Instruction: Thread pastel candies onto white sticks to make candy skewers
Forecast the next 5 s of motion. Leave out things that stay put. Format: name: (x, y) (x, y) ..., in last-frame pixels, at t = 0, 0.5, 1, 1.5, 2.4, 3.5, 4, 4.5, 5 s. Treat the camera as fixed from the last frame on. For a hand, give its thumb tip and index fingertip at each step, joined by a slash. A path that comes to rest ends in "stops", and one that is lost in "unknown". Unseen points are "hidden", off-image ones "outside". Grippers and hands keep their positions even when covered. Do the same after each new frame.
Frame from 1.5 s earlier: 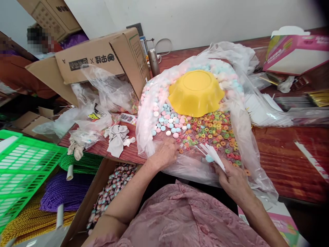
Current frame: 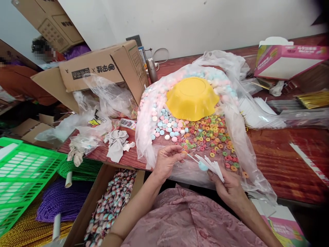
bundle of white sticks: (215, 168) (208, 168) (207, 161) (200, 150) (214, 161) (216, 162) (216, 162) (215, 165) (208, 166)
white stick with blue candy: (202, 165) (199, 165) (197, 159) (190, 151) (201, 161) (203, 161) (202, 160) (201, 162) (194, 163)
orange candy ring: (184, 152) (186, 151) (188, 149) (192, 153) (199, 159) (200, 159) (200, 159) (198, 160) (191, 161)
pink pastel candy: hidden hidden hidden hidden hidden hidden hidden (172, 140) (179, 147)
left hand: (187, 156)/(183, 149) (186, 158)/(190, 158) (188, 146)/(188, 146) (188, 148)/(186, 148) (174, 148)/(175, 151) (162, 133)/(164, 135) (162, 136)/(165, 132) (173, 142)/(172, 137) (182, 150)/(178, 143)
right hand: (213, 174)/(203, 168) (210, 175)/(202, 171) (206, 167)/(198, 163) (198, 157)/(192, 155) (209, 169)/(205, 168) (210, 170)/(210, 174) (210, 170)/(208, 170) (207, 171)/(203, 169) (203, 172)/(196, 166)

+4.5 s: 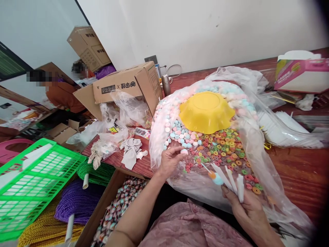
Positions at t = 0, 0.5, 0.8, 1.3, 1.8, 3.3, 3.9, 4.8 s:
bundle of white sticks: (232, 184) (224, 184) (220, 182) (214, 184) (219, 178) (228, 182) (222, 177) (259, 185)
white stick with blue candy: (215, 178) (208, 179) (208, 177) (200, 176) (204, 172) (217, 182) (210, 178) (236, 178)
orange candy ring: (212, 176) (205, 176) (205, 175) (198, 172) (201, 170) hidden hidden (236, 179)
pink pastel candy: (184, 152) (193, 160) (193, 162) hidden hidden hidden hidden (234, 176)
blue pastel candy: hidden hidden hidden hidden (194, 159) hidden hidden (233, 172)
left hand: (186, 154)/(185, 148) (195, 164)/(191, 156) (196, 167)/(191, 159) (192, 163)/(196, 162) (199, 164)/(196, 153) (213, 180)/(216, 172) (212, 188)/(216, 174) (192, 155)/(196, 159)
right hand: (223, 189)/(219, 187) (219, 190)/(210, 183) (218, 191)/(209, 179) (213, 191)/(203, 178) (213, 186)/(207, 183) (225, 191)/(219, 193) (216, 185)/(210, 183) (241, 191)/(243, 202)

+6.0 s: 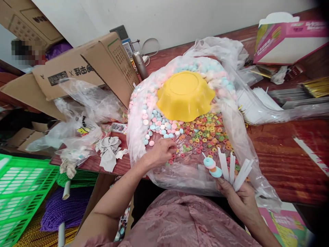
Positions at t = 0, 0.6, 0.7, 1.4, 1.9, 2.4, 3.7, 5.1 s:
bundle of white sticks: (233, 170) (235, 171) (234, 171) (233, 171) (231, 172) (211, 173) (216, 162) (206, 173)
white stick with blue candy: (213, 168) (214, 168) (214, 167) (213, 168) (212, 169) (197, 170) (203, 161) (191, 169)
orange candy ring: (213, 169) (214, 169) (214, 168) (214, 170) (212, 170) (198, 170) (204, 162) (192, 169)
pink pastel candy: (211, 166) (212, 166) (212, 165) (212, 167) (211, 167) (196, 167) (202, 160) (189, 166)
blue pastel candy: (209, 163) (211, 162) (210, 161) (210, 163) (208, 163) (193, 164) (200, 157) (186, 164)
green candy ring: hidden hidden hidden hidden hidden (185, 158) (197, 154) (184, 160)
left hand: (175, 150)/(177, 154) (183, 148)/(188, 150) (185, 148)/(186, 149) (187, 145)/(190, 147) (190, 150)/(194, 152) (184, 160)/(181, 153) (153, 145)/(156, 147) (178, 162)/(173, 151)
right hand: (220, 180)/(223, 192) (219, 180)/(221, 189) (219, 181)/(222, 190) (220, 181)/(222, 191) (220, 181)/(222, 191) (209, 182)/(202, 178) (210, 170)/(207, 169) (204, 180)/(200, 184)

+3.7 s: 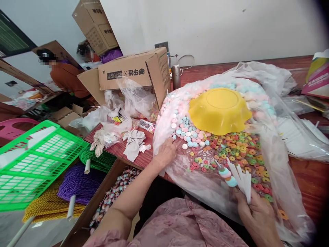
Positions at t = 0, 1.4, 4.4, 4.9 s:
bundle of white sticks: (243, 182) (234, 189) hidden hidden
white stick with blue candy: (228, 178) (222, 182) hidden hidden
orange candy ring: (228, 178) (222, 183) hidden hidden
pink pastel candy: (226, 176) (219, 179) hidden hidden
blue pastel candy: (224, 172) (216, 175) hidden hidden
green candy ring: (222, 169) (209, 170) hidden hidden
left hand: (175, 149)/(177, 151) (208, 168)/(202, 157) (178, 152)/(182, 150) (174, 138)/(177, 137)
right hand: (235, 189)/(231, 187) (230, 195)/(225, 198) unknown

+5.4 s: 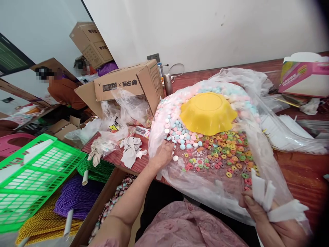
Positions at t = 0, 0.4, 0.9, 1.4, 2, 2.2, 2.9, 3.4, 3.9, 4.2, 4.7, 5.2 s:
bundle of white sticks: hidden (245, 187) (223, 183) (223, 186) (222, 187) (220, 187) (226, 189) (222, 186) (221, 182) (232, 187) (259, 185) (262, 189)
blue pastel candy: (175, 152) (176, 152) (196, 157) (195, 159) (196, 163) (197, 164) (195, 163) hidden hidden hidden hidden hidden
pink pastel candy: hidden hidden hidden hidden hidden hidden hidden hidden (197, 163) (214, 169) (241, 179) (243, 182)
thin white stick: hidden hidden hidden hidden hidden hidden (208, 181) (205, 179) (207, 179) (213, 173) (237, 170) (237, 172)
left hand: (171, 150)/(176, 150) (174, 153)/(180, 149) (203, 166)/(197, 154) (199, 164)/(194, 156) (201, 170)/(195, 160) (202, 172)/(197, 161) (197, 167)/(197, 163) (195, 163)/(199, 160) (198, 168)/(201, 157) (216, 185)/(224, 172) (202, 150)/(201, 153) (203, 151)/(206, 155)

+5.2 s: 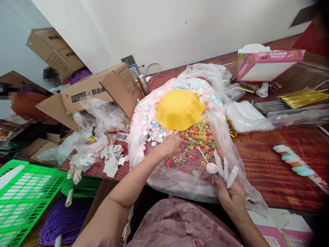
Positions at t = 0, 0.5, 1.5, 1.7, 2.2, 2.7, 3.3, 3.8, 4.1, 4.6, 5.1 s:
bundle of white sticks: (226, 171) (225, 172) (227, 171) (226, 170) (226, 170) (225, 170) (215, 175) (202, 173) (202, 177) (197, 174) (198, 173)
pink pastel candy: (212, 168) (211, 169) (212, 168) (211, 168) (212, 168) (211, 168) (205, 171) (195, 171) (194, 174) (190, 173) (190, 172)
thin white stick: (207, 161) (206, 162) (207, 161) (206, 160) (207, 161) (206, 161) (198, 164) (188, 164) (187, 166) (186, 166) (182, 163)
left hand: (180, 147)/(183, 149) (183, 148)/(187, 151) (181, 149)/(185, 151) (181, 152)/(185, 154) (176, 150)/(179, 152) (177, 148)/(178, 150) (179, 154)/(183, 155) (175, 160)/(172, 151) (173, 160)/(170, 154) (174, 164)/(178, 162) (183, 168)/(186, 165)
right hand: (214, 176)/(211, 177) (213, 177)/(210, 179) (213, 175)/(211, 179) (213, 175)/(211, 180) (213, 176)/(211, 180) (213, 177)/(212, 181) (211, 179)/(206, 180) (208, 183)/(196, 173) (209, 188)/(195, 176) (201, 185)/(190, 174) (197, 182)/(193, 185)

